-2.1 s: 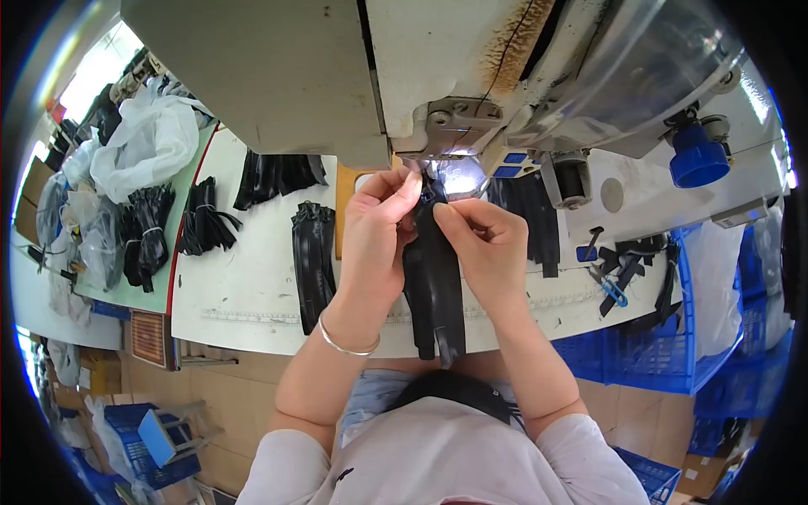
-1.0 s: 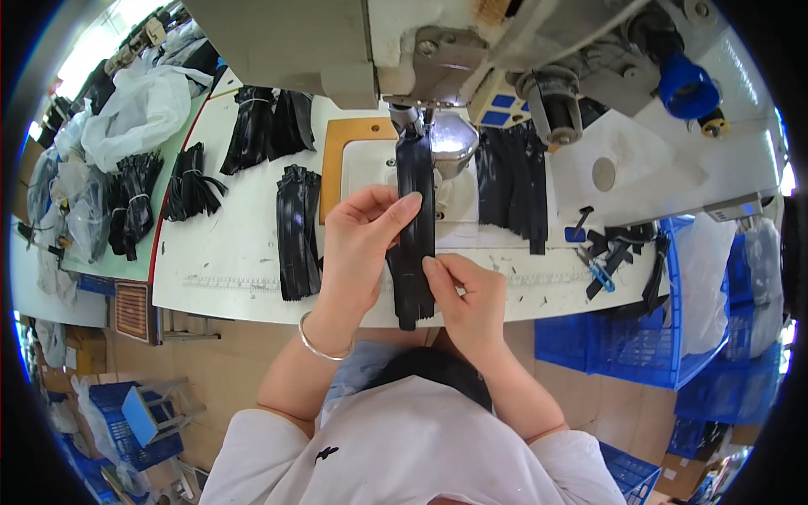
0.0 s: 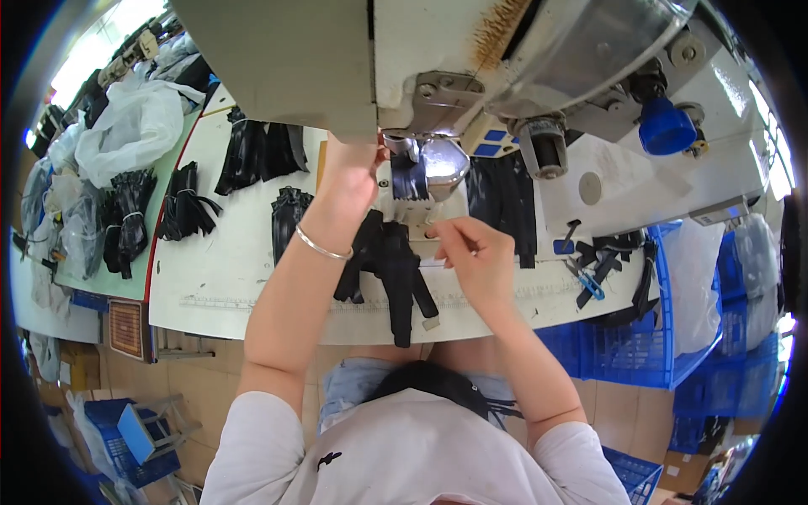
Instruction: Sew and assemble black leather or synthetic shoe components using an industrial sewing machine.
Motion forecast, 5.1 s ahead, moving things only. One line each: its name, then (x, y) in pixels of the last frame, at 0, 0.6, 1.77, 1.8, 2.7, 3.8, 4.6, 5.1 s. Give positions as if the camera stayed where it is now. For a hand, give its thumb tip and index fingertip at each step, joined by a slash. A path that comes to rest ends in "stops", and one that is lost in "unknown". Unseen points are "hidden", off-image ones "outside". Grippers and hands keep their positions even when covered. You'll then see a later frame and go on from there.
black zipper strip: (407, 177) (288, 217) hidden hidden hidden hidden hidden hidden
black zipper strip: hidden hidden (559, 257) (551, 268) (455, 322) (431, 281) (422, 256) (412, 245)
left hand: (373, 119)/(375, 119) (292, 201)/(294, 187) (515, 258)/(516, 217) (526, 269)/(528, 228) (428, 264)/(416, 247) (409, 222)/(407, 209) (401, 161)/(403, 159) (411, 226)/(400, 233)
right hand: (440, 226)/(437, 232) (512, 175)/(519, 162) (560, 233)/(555, 236) (557, 246)/(552, 249) (464, 310)/(463, 303) (431, 253)/(433, 245) (421, 196)/(425, 199) (418, 266)/(422, 263)

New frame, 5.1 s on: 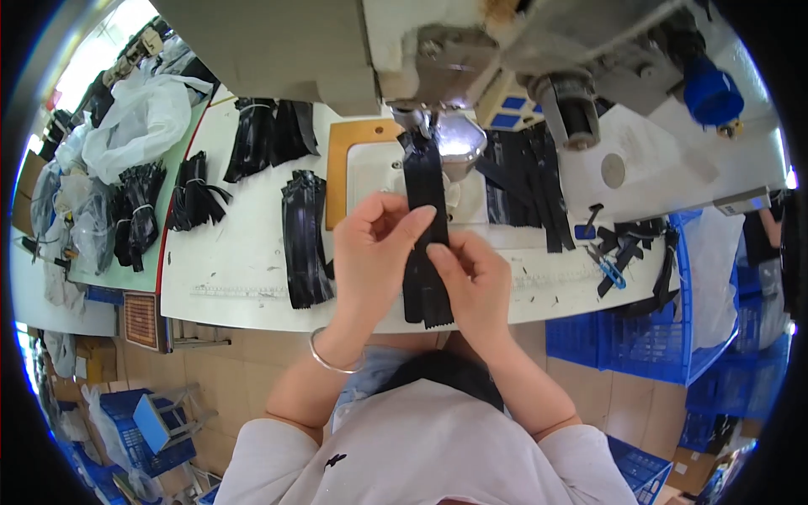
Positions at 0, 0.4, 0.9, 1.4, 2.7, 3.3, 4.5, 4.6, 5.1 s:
black zipper strip: (427, 227) (425, 226) (425, 224) (420, 188) (299, 239) hidden hidden hidden hidden
black zipper strip: hidden hidden hidden hidden (514, 251) (453, 328) (447, 297) (447, 289) (438, 239)
left hand: (425, 206)/(414, 214) (423, 204)/(422, 211) (423, 190)/(420, 199) (407, 114)/(410, 124) (287, 212)/(283, 215) (438, 299)/(434, 290) (430, 263)/(425, 239) (430, 248)/(425, 223) (425, 148)/(425, 146)
right hand: (434, 250)/(438, 246) (434, 274)/(438, 276) (436, 265)/(437, 272) (436, 180)/(437, 191) (517, 220)/(510, 230) (467, 334)/(467, 332) (451, 276)/(452, 266) (451, 266)/(450, 256) (442, 183)/(440, 187)

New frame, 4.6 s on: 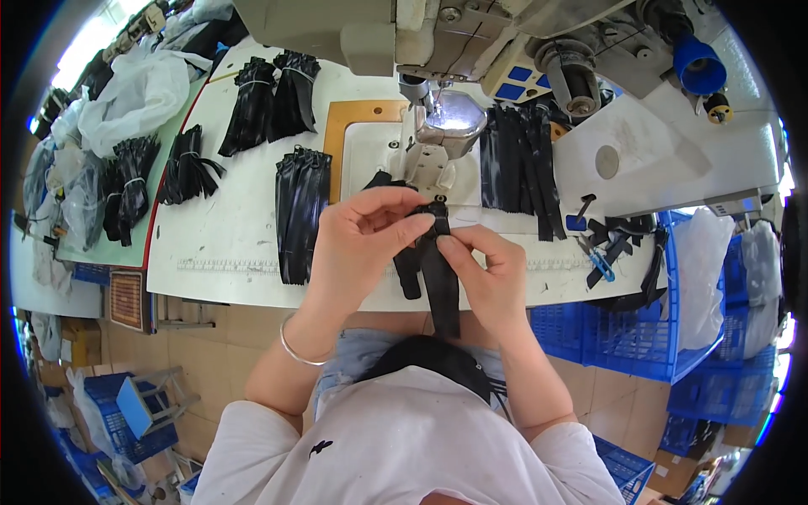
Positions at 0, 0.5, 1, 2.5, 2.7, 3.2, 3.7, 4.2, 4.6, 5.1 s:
black zipper strip: (439, 268) (436, 210) (429, 205) (428, 198) (424, 192) (418, 148) (419, 124) (231, 251) (281, 207) (263, 217)
left hand: (424, 225)/(420, 202) (425, 127)/(425, 126) (417, 118)/(417, 115) (421, 188)/(419, 194) (421, 172)/(417, 180) (406, 97)/(407, 110) (399, 64)/(402, 73) (236, 199)/(250, 204) (278, 187)/(276, 194) (233, 252)/(214, 240)
right hand: (444, 246)/(443, 237) (440, 163)/(437, 167) (435, 147)/(433, 156) (440, 253)/(440, 256) (434, 239)/(434, 242) (436, 151)/(437, 163) (434, 193)/(424, 198) (437, 250)/(429, 249) (503, 255)/(517, 267) (496, 273)/(486, 260)

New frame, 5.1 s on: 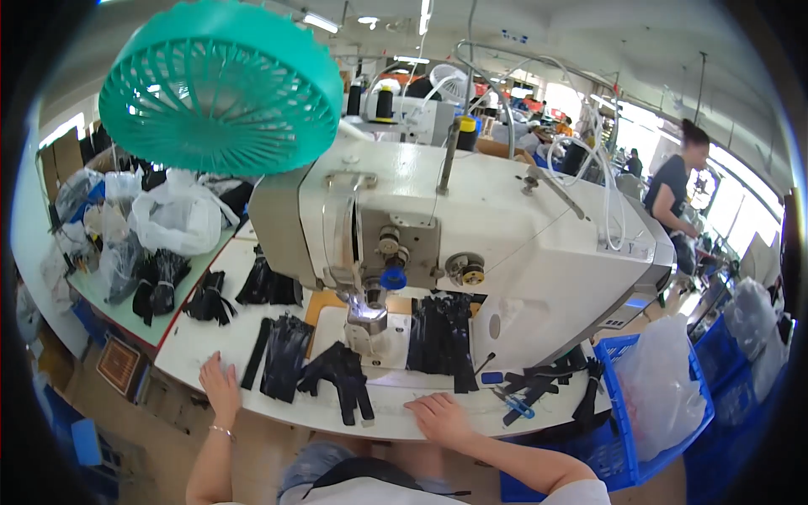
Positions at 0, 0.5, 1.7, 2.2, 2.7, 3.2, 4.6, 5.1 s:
left hand: (229, 370)/(217, 356) (238, 366)/(229, 354) (265, 331)/(266, 312) (327, 402)/(322, 368) (322, 344)/(320, 338) (344, 413)/(351, 401) (335, 381)/(339, 368) (395, 396)/(404, 384)
right hand: (420, 415)/(410, 404) (420, 421)/(408, 417) (424, 419)/(415, 413) (433, 422)/(427, 412) (385, 416)/(382, 392) (366, 412)/(362, 384) (456, 331)/(463, 322) (453, 322)/(455, 324)

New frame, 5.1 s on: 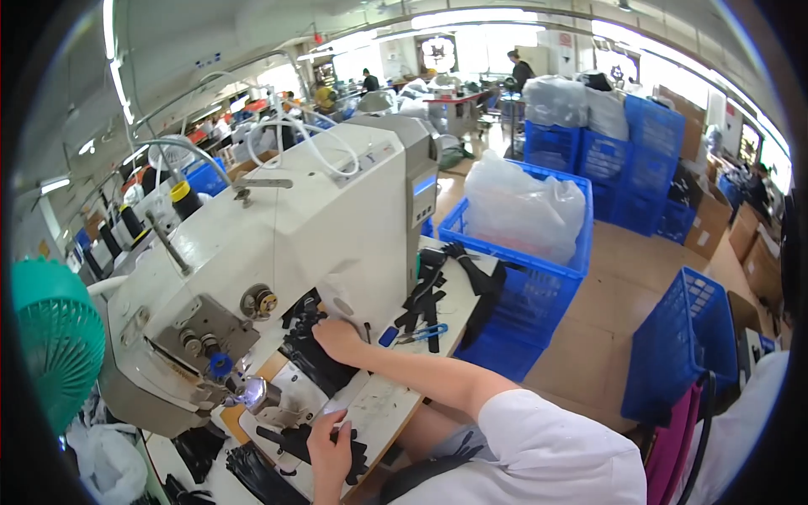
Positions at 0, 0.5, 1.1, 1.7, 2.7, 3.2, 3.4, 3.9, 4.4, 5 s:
black zipper strip: (309, 335) (346, 446) (381, 467) (360, 463) (303, 468) (276, 450) (270, 447) (267, 444) (266, 444) (274, 443)
left hand: (346, 427)/(340, 414) (360, 450)/(351, 450) (350, 463)/(337, 456) (330, 435)/(317, 437) (295, 450)/(289, 442) (251, 421)/(253, 415) (241, 412)/(245, 408) (239, 408)/(241, 403) (240, 409)/(242, 408) (272, 432)/(278, 439)
right hand: (320, 337)/(322, 336) (362, 452)/(369, 446) (391, 462)/(393, 461) (367, 450)/(362, 444) (321, 448)/(318, 440) (280, 427)/(284, 426) (267, 420)/(273, 422) (262, 414)/(269, 416) (264, 414)/(270, 415) (310, 450)/(311, 446)

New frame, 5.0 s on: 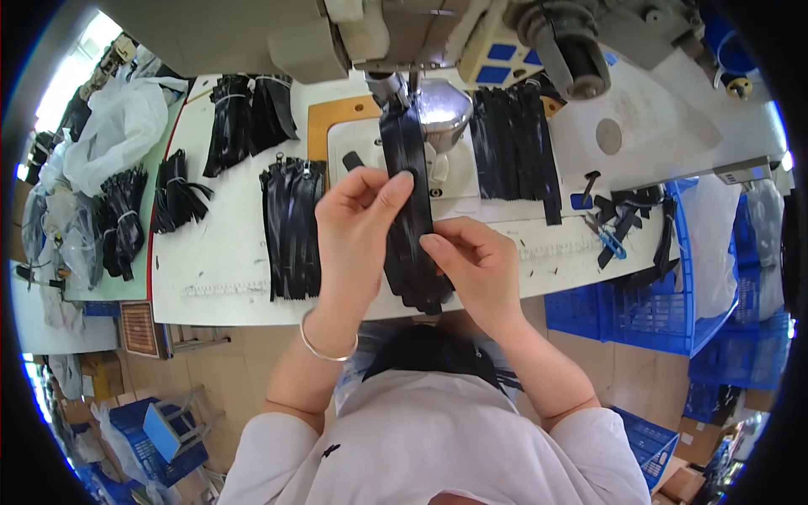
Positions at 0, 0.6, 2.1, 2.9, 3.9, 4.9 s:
black zipper strip: (410, 202) (416, 208) (287, 151) (249, 253) stops
black zipper strip: hidden hidden (526, 135) (462, 302) (455, 289) (422, 218)
left hand: (404, 177)/(402, 192) (407, 188)/(403, 196) (273, 123)/(279, 122) (458, 284)/(444, 275) (419, 248)/(417, 229) (396, 125)/(397, 126)
right hand: (426, 242)/(427, 235) (436, 252)/(439, 253) (519, 118)/(527, 108) (467, 301)/(471, 296) (448, 255)/(450, 248) (417, 167)/(422, 166)

